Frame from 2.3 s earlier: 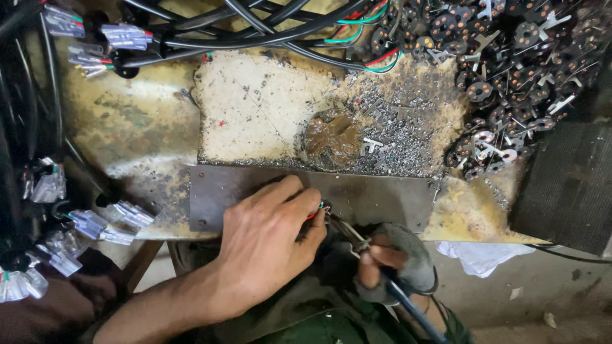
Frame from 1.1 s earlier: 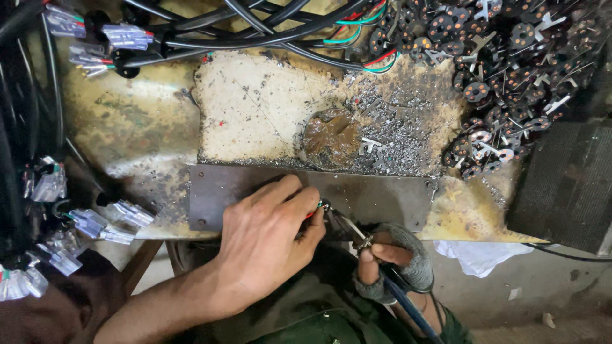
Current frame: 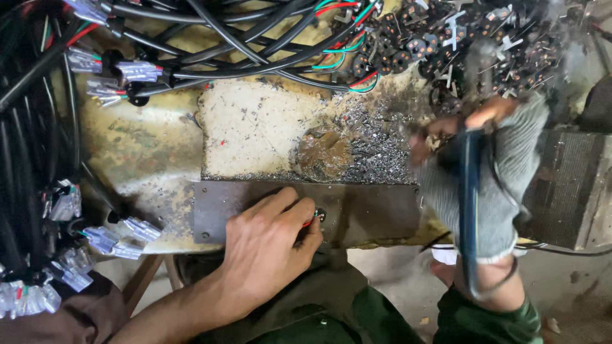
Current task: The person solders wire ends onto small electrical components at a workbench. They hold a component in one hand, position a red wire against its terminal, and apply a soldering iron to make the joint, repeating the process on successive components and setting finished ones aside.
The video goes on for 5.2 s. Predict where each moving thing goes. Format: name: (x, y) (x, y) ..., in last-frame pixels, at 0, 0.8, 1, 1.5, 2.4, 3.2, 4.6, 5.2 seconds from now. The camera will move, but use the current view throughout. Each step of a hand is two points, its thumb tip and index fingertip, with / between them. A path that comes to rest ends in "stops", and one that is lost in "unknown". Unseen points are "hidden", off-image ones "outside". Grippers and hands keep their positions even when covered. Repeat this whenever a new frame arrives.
blue-handled soldering iron: (470, 172) (401, 236) (429, 241) (416, 240) (403, 239) (385, 238) (397, 238) (392, 236)
black cable with red and green wires: (308, 222) (295, 207) (300, 211) (295, 217) (279, 211) hidden hidden hidden
black cable with red and green wires: hidden hidden hidden hidden hidden (61, 153) (333, 231) (325, 240)
left hand: (316, 224)/(303, 222) (317, 221)/(306, 215) (315, 215)/(300, 202) (311, 215)/(303, 206) (232, 252)/(259, 185) (81, 192)/(68, 188) (335, 239)/(328, 232) (332, 250)/(331, 232)
right hand: (415, 137)/(479, 111) (360, 219)/(401, 206) (382, 217)/(430, 206) (374, 213)/(417, 209) (365, 208)/(401, 207) (348, 218)/(394, 207) (344, 220)/(374, 214) (351, 231)/(381, 207)

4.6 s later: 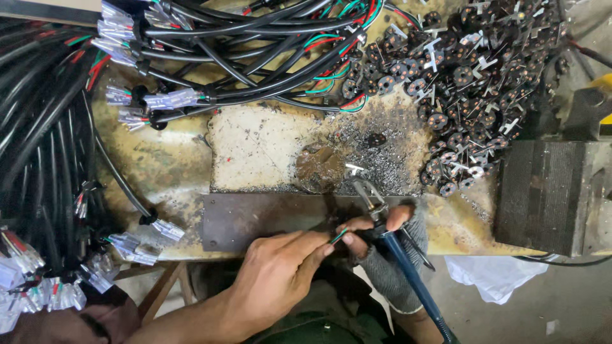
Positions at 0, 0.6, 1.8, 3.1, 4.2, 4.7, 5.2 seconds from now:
blue-handled soldering iron: (397, 250) (392, 249) (365, 261) (381, 300) (396, 314) (428, 296) (409, 270)
round black component with metal tab: (342, 216) (342, 216) (342, 216) (342, 216) (342, 216) (342, 216) (325, 217)
black cable with red and green wires: (330, 242) (325, 251) (301, 228) (311, 247) (318, 247) stops
left hand: (332, 248)/(326, 243) (329, 259)/(328, 241) (317, 227)/(310, 221) (328, 247)/(320, 236) (333, 243)/(323, 235) stops
right hand: (345, 233)/(374, 227) (352, 244)/(380, 220) (337, 252)/(365, 231) (363, 277)/(370, 273) (378, 277)/(385, 284) (405, 262)/(412, 260) (374, 247)/(384, 236)

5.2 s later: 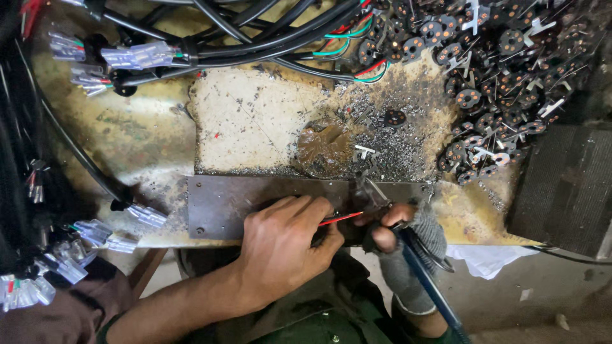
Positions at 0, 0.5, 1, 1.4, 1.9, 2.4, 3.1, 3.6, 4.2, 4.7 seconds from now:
blue-handled soldering iron: (413, 258) (393, 258) (394, 255) (400, 250) (396, 255) (364, 253) (366, 258) (384, 282) (380, 291) (385, 293)
round black component with metal tab: (335, 214) (336, 215) (331, 208) (326, 201) (320, 193) (325, 206) (327, 213) (332, 212) (329, 212) (327, 212)
black cable with red and green wires: (319, 229) (320, 226) (318, 237) (337, 225) (295, 187) (312, 204) (318, 228) (306, 242) (311, 231) (312, 235)
left hand: (336, 228)/(322, 220) (335, 236)/(320, 220) (338, 238)/(343, 218) (335, 231)/(333, 224) (306, 184)/(293, 189) (313, 212)/(301, 223) (315, 238)/(310, 233) (323, 233)/(314, 227) stops
right hand: (377, 232)/(387, 220) (354, 229)/(385, 228) (351, 224)/(382, 216) (351, 219)/(360, 219) (347, 230)/(383, 225) (372, 223)/(342, 221) (374, 227)/(350, 228) (358, 252)/(355, 262) (363, 264)/(365, 267) (367, 262)/(376, 261)

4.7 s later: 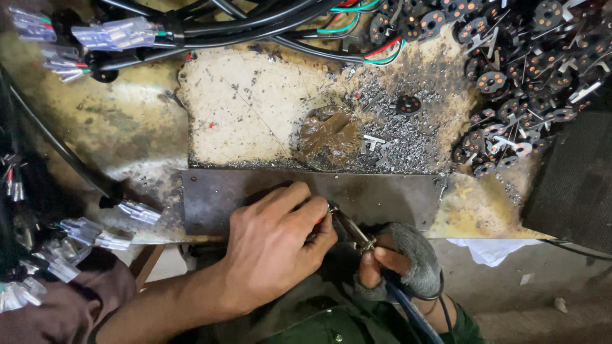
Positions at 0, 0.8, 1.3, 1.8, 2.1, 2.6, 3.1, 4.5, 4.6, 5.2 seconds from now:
blue-handled soldering iron: (390, 285) (399, 278) (402, 277) (469, 188) (443, 171) (405, 224) (358, 233) (412, 230) (412, 227) (392, 269)
round black component with metal tab: (408, 104) (408, 104) (408, 104) (408, 104) (410, 122) (373, 201) (368, 210) (400, 179) (397, 173) (379, 213)
right hand: (371, 253)/(382, 252) (375, 242)/(380, 252) (389, 242)/(393, 242) (437, 148)/(474, 160) (400, 130)/(444, 121) (373, 220)/(396, 197) (374, 223)/(366, 209) (423, 201)/(408, 201) (435, 194)/(409, 198) (391, 244)/(384, 241)

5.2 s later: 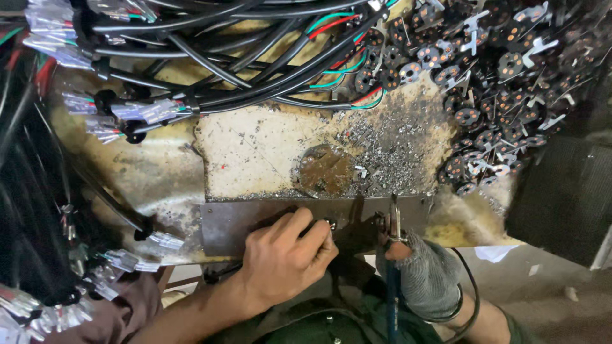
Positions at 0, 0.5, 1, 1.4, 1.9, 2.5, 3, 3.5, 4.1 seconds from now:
blue-handled soldering iron: (393, 272) (402, 272) (388, 267) (376, 265) (382, 251) (385, 254) (404, 265) (430, 265) (389, 254)
black cable with red and green wires: hidden hidden hidden (315, 225) (268, 80) stops
round black component with metal tab: (379, 222) (360, 224) (349, 229) (347, 224) (341, 220) stops
black cable with red and green wires: hidden hidden hidden hidden hidden hidden outside (361, 268) (315, 248)
left hand: (329, 238)/(319, 241) (329, 242)/(322, 241) (328, 239)/(319, 240) (326, 238)/(319, 237) (268, 196)/(292, 163) (103, 209)/(75, 223) (60, 205)/(33, 210) (309, 278)/(322, 256) (320, 269)/(307, 253)
right hand: (392, 248)/(385, 245) (371, 247)/(402, 244) (358, 249)/(382, 240) (345, 239)/(372, 235) (341, 222)/(379, 215) (376, 224)/(387, 208) (365, 240)/(397, 223) (401, 239)/(425, 224) (355, 228)/(393, 220)

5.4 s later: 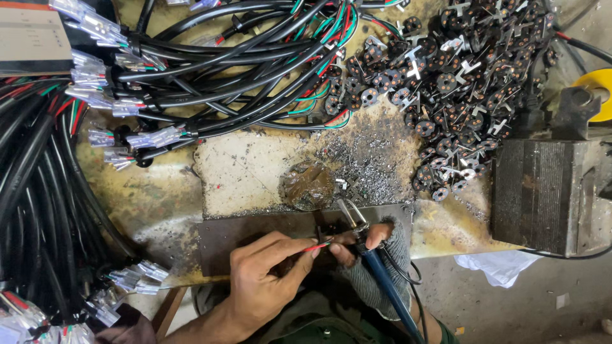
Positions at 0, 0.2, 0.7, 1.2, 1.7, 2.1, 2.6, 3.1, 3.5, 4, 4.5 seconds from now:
blue-handled soldering iron: (376, 268) (376, 267) (381, 268) (373, 278) (385, 294) (383, 306) (393, 298) (384, 309) (387, 310) (395, 305) (395, 306)
black cable with red and green wires: (290, 260) (290, 262) (286, 219) (293, 261) (299, 264) (302, 260) (306, 256) (309, 258) stops
left hand: (312, 253)/(311, 241) (311, 257)/(310, 245) (293, 212)/(287, 204) (311, 250)/(308, 248) (316, 252)/(311, 244) (320, 252)/(313, 246) (321, 249)/(313, 244) (322, 249)/(315, 243) (323, 249)/(315, 245) stops
right hand: (332, 246)/(356, 239) (335, 242)/(363, 235) (341, 254)/(369, 243) (333, 265)/(368, 242) (365, 272)/(383, 266) (363, 270)/(369, 263) (371, 269)/(380, 263) (366, 281)/(369, 279) (371, 277)/(379, 275) (372, 275)/(381, 275) (371, 274)/(378, 270)

